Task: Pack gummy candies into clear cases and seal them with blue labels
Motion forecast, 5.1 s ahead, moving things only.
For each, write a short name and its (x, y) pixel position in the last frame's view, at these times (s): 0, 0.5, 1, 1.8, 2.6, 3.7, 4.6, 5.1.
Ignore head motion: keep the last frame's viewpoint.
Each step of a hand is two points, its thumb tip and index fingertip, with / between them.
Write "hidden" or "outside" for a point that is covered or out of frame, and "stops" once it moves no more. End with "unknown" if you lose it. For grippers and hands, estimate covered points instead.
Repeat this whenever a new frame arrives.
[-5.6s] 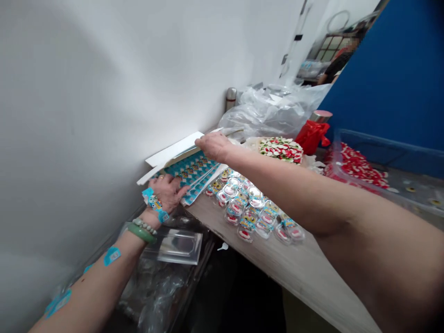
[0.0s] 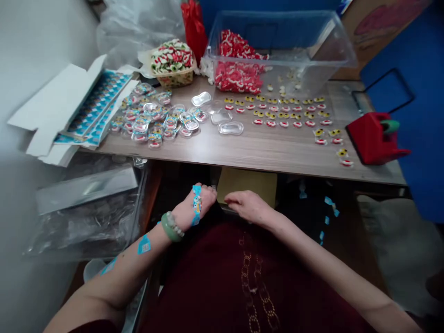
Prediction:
clear case with gummy eyes and mouth: (344, 158) (344, 158) (344, 158) (344, 158) (290, 152) (272, 153) (255, 175) (250, 185)
clear plastic lid: (231, 129) (231, 129) (231, 129) (228, 133) (286, 152) (270, 152) (254, 175) (247, 184)
left hand: (209, 197)/(213, 196) (213, 182)/(214, 185) (221, 147)/(222, 147) unknown
right hand: (231, 203)/(224, 207) (244, 170)/(236, 169) (251, 130)/(245, 129) (246, 121)/(245, 125) (296, 160)/(295, 162) (277, 151)/(278, 150) (263, 176)/(259, 172) (262, 181)/(262, 186)

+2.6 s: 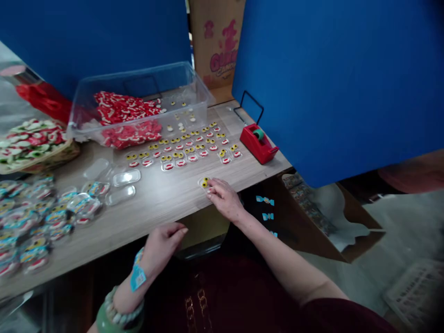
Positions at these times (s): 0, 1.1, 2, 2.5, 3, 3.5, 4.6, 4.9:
clear case with gummy eyes and mouth: (207, 185) (195, 191) (185, 227) (184, 240) (189, 243) (197, 256) (196, 249) (198, 250)
clear plastic lid: (206, 184) (194, 190) (186, 225) (184, 238) (188, 241) (197, 255) (197, 248) (199, 248)
blue bow-shaped label: hidden hidden hidden hidden hidden hidden (245, 208) (206, 246)
left hand: (183, 227)/(185, 229) (195, 216)/(201, 214) (178, 231)/(187, 229) (189, 245)/(188, 243) (194, 245)/(191, 249) (201, 256)/(199, 264) (198, 249)/(196, 255) (198, 251)/(197, 256)
right hand: (210, 195)/(210, 197) (192, 195)/(195, 190) (185, 231)/(184, 225) (186, 237)/(191, 239) (235, 216)/(232, 217) unknown

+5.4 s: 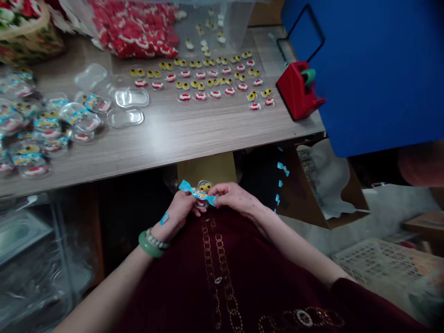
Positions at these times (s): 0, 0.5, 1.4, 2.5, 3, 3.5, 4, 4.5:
clear case with gummy eyes and mouth: (203, 194) (203, 196) (206, 195) (202, 192) (204, 192) (209, 192) stops
clear plastic lid: (203, 193) (203, 195) (206, 194) (202, 191) (204, 191) (209, 191) stops
blue bow-shaped label: (198, 193) (199, 195) (202, 195) (200, 192) (200, 193) (206, 193) (207, 189) (210, 192)
left hand: (204, 199)/(202, 199) (207, 199)/(205, 201) (211, 199)/(207, 201) (204, 191)/(201, 196) (203, 193)/(205, 196) (210, 191)/(207, 196) (213, 190)/(211, 191) (210, 188)/(205, 189)
right hand: (213, 205)/(209, 198) (206, 196)/(208, 196) (211, 196)/(212, 197) (211, 194)/(211, 190) (212, 195)/(212, 192) (212, 194)/(213, 192) stops

